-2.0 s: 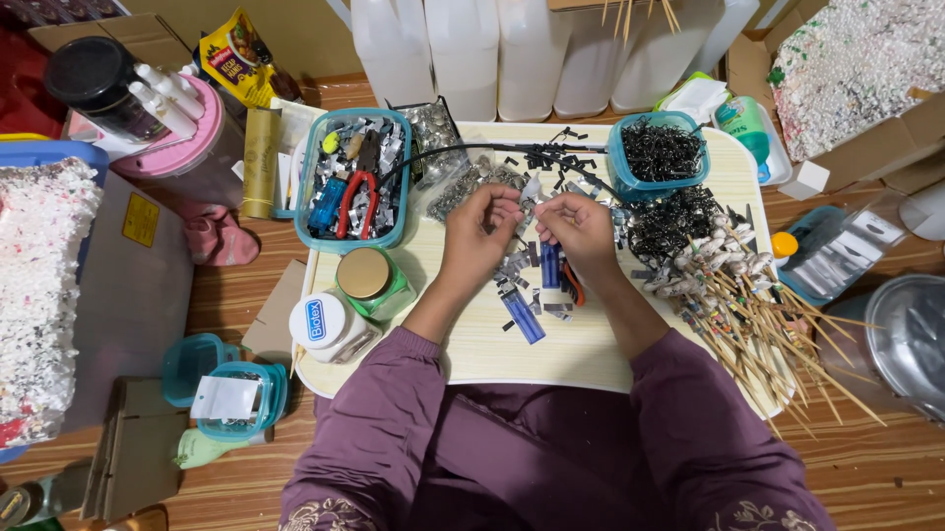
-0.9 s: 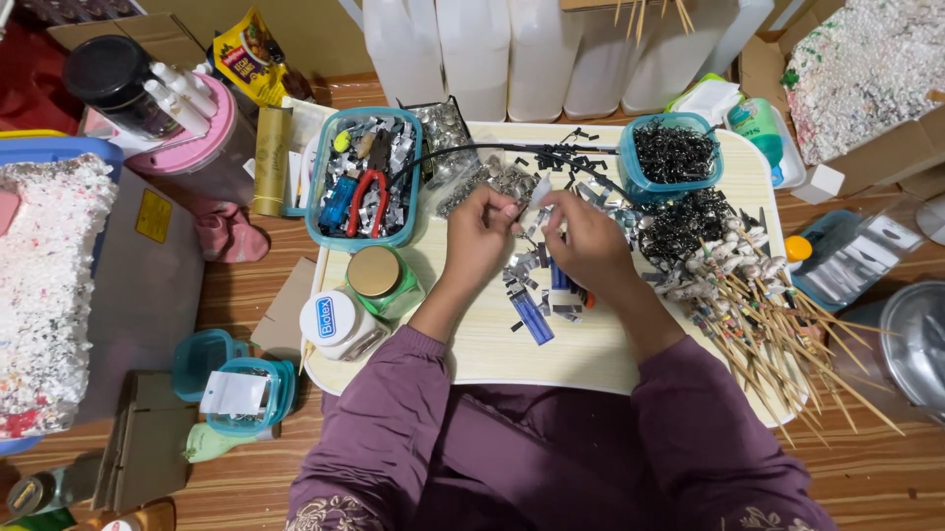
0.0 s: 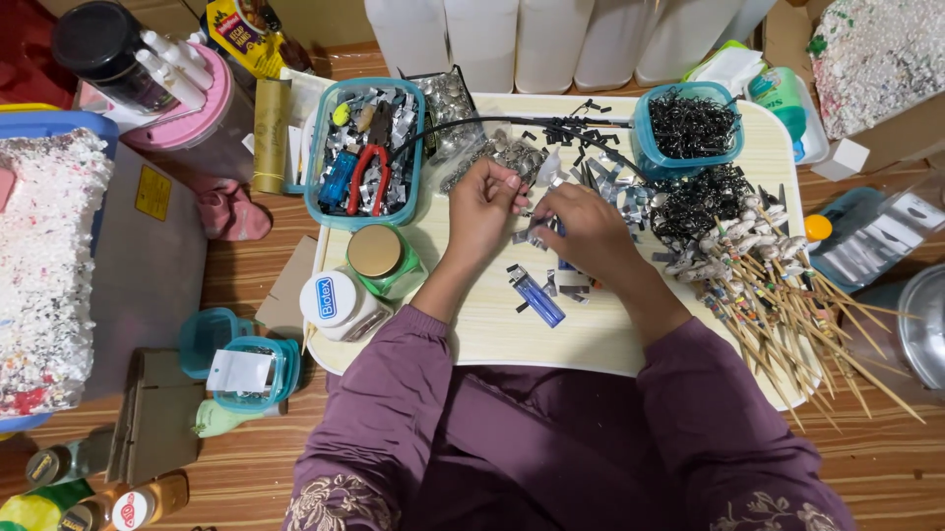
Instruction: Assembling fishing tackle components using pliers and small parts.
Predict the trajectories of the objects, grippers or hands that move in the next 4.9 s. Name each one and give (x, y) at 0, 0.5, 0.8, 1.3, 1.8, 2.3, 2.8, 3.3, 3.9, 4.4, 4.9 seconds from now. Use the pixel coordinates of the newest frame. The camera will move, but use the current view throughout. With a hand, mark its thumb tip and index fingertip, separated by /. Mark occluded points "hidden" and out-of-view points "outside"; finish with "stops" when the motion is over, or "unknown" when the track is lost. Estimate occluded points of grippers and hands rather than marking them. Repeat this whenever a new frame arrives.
small silver foil strip: hidden hidden hidden hidden hidden hidden hidden hidden (534, 218) (544, 201) (546, 189)
left hand: (513, 178)/(515, 177) (514, 177)/(515, 177) (517, 177)/(518, 176) (516, 177)/(519, 178) (516, 176)/(517, 177) (514, 176)/(515, 177) (512, 176)/(515, 176) (516, 177)/(517, 177) (513, 171)/(512, 170) (532, 178)/(531, 166) (538, 184)/(539, 175)
right hand: (540, 234)/(543, 216) (550, 218)/(546, 214) (557, 208)/(551, 200) (560, 220)/(552, 215) (545, 227)/(545, 218) (527, 226)/(534, 210) (523, 237)/(527, 214) (525, 240)/(528, 213) (533, 222)/(532, 205) (551, 205)/(550, 182) (546, 197)/(546, 192)

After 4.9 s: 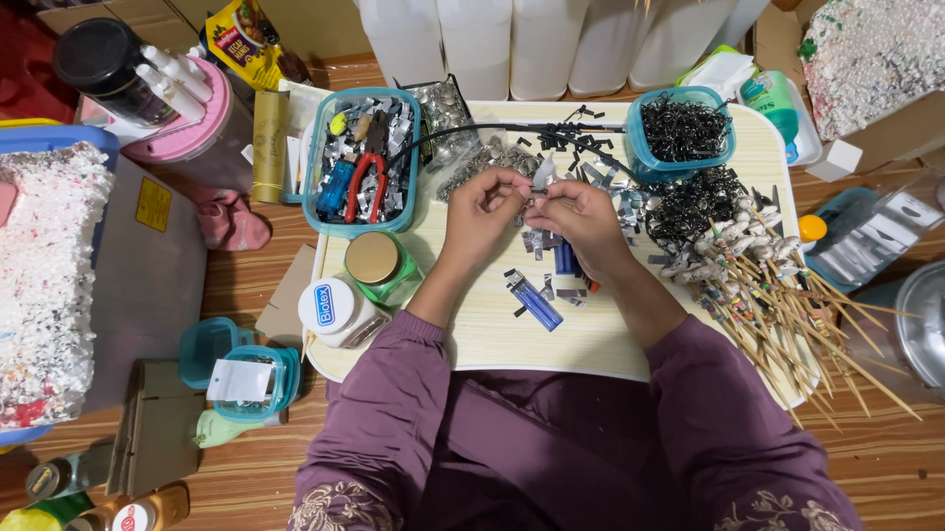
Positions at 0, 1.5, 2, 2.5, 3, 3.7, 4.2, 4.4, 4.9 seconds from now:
small silver foil strip: (536, 193) (530, 205) (536, 210) (537, 215) (536, 208) (542, 214) (542, 214) (543, 215) (549, 218)
left hand: (528, 189)/(528, 180) (522, 194)/(524, 190) (530, 200)/(531, 196) (532, 204)/(533, 198) (532, 200)/(531, 195) (539, 207)/(538, 200) (536, 207)/(536, 201) (540, 206)/(539, 200) (547, 209)/(546, 202)
right hand: (537, 201)/(536, 197) (531, 209)/(535, 198) (546, 203)/(539, 206) (546, 211)/(536, 211) (539, 209)/(534, 209) (551, 216)/(537, 216) (554, 219)/(545, 217) stops

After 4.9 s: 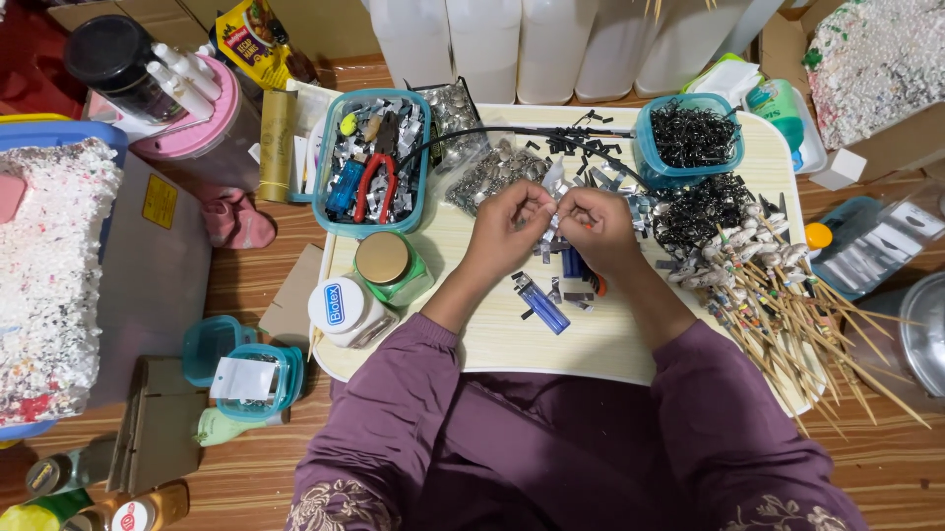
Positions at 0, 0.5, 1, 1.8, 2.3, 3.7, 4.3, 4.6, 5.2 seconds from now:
small white glue bottle: (552, 177) (552, 177) (552, 177) (544, 174) (531, 153) (562, 186) (562, 185) (561, 186) (551, 175)
small silver foil strip: (555, 218) (545, 214) (545, 217) (588, 173) (581, 178) stops
left hand: (553, 210)/(552, 202) (535, 202)/(536, 196) (539, 201)/(538, 194) (546, 190)/(538, 161) (543, 158)/(541, 156) (570, 198)/(557, 187) (569, 201)/(557, 185) (568, 202)/(558, 184) (567, 185)/(557, 163)
right hand: (564, 219)/(554, 223) (565, 217)/(551, 220) (561, 218)/(555, 219) (592, 184)/(587, 187) stops

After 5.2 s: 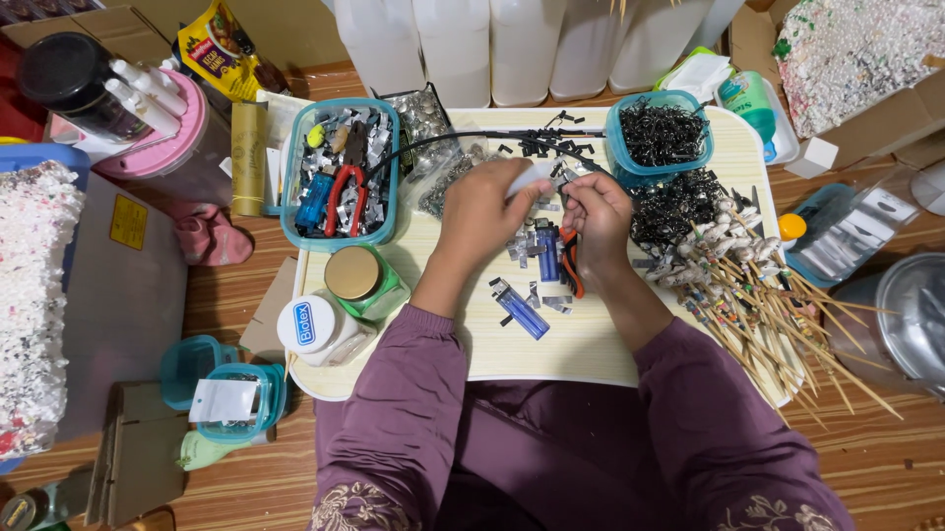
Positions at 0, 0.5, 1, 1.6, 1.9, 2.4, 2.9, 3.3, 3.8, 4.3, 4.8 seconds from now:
small silver foil strip: (563, 184) (565, 185) (566, 185) (554, 195) (555, 200) (541, 203) (538, 193) (538, 193) (551, 194) (537, 191) (532, 190)
left hand: (543, 188)/(533, 166) (537, 196)/(528, 176) (532, 195)/(528, 175) (526, 177)/(531, 163) (549, 191)/(548, 185) (527, 183)/(532, 184) (529, 174)/(528, 176) (536, 180)/(534, 183) (535, 189)/(547, 198) (531, 177)/(530, 184) (523, 174)/(521, 183)
right hand: (574, 187)/(567, 186) (578, 185)/(572, 185) (579, 186)/(574, 186) (568, 191)/(562, 195) (570, 195)/(565, 198) (561, 187)/(549, 193) (551, 191)/(549, 191) (549, 189)/(549, 188) (558, 191)/(567, 194) (557, 194)/(538, 176) (548, 204)/(557, 193)

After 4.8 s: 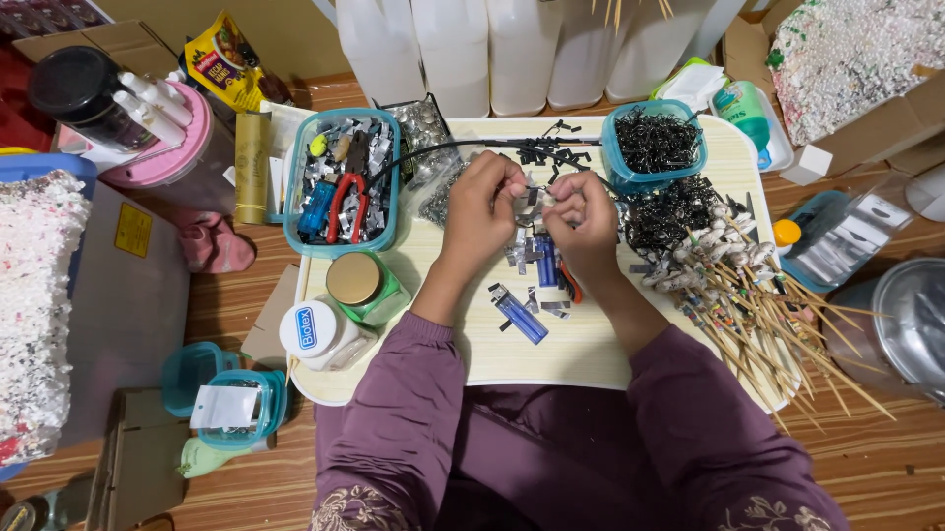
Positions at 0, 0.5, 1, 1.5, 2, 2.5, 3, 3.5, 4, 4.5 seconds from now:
left hand: (525, 179)/(522, 188) (528, 181)/(524, 187) (535, 187)/(534, 194) (539, 194)/(541, 203) (531, 182)/(532, 190) (535, 185)/(539, 192) (526, 179)/(527, 187) (527, 182)/(529, 190) (539, 188)/(538, 196) (530, 183)/(529, 192)
right hand: (550, 209)/(558, 198) (546, 200)/(540, 194) (552, 192)/(547, 195) (554, 198)/(550, 196) (550, 203)/(541, 185) (548, 194)/(544, 199) (556, 197)/(556, 181) (547, 195)/(547, 195) (556, 195)/(554, 197) (548, 193)/(541, 186)

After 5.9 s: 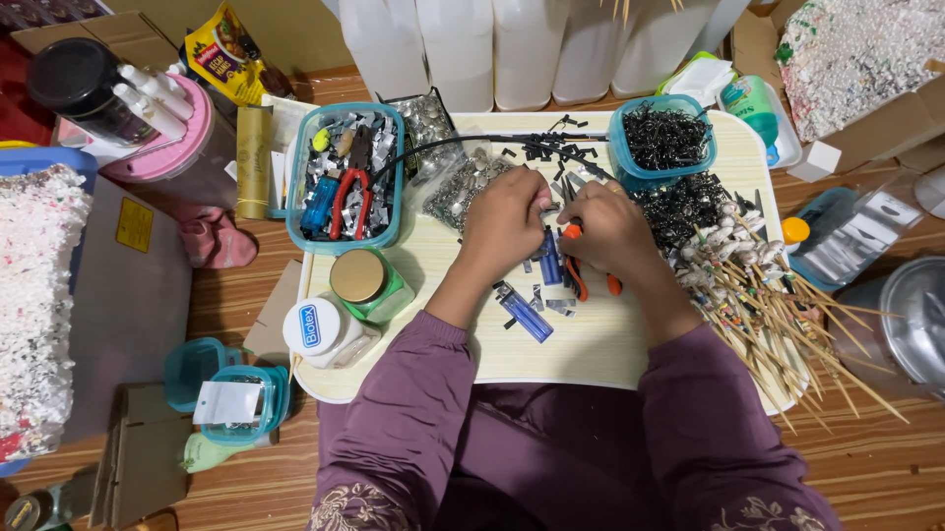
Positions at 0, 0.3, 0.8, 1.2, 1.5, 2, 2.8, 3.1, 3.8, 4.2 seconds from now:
blue lighter: (549, 258) (549, 258) (549, 258) (549, 258) (549, 258) (549, 258) (549, 258) (549, 258) (562, 226) (570, 204)
orange-handled pliers: (580, 248) (584, 247) (588, 249) (596, 260) stops
left hand: (549, 201)/(541, 205) (547, 201)/(541, 204) (547, 199)/(541, 203) (534, 183)/(533, 185) (541, 184)/(538, 189) (539, 186)/(536, 191) (542, 184)/(541, 186) (539, 175)/(541, 177) (532, 171)/(534, 172) (535, 171)/(535, 168)
right hand: (562, 240)/(567, 224) (563, 239)/(563, 226) (567, 235)/(568, 233) (556, 211)/(554, 190) (557, 209)/(556, 190) (563, 197)/(560, 182) (560, 194)/(558, 180) (569, 216)/(567, 198) (555, 217)/(569, 225) (571, 196)/(552, 187)

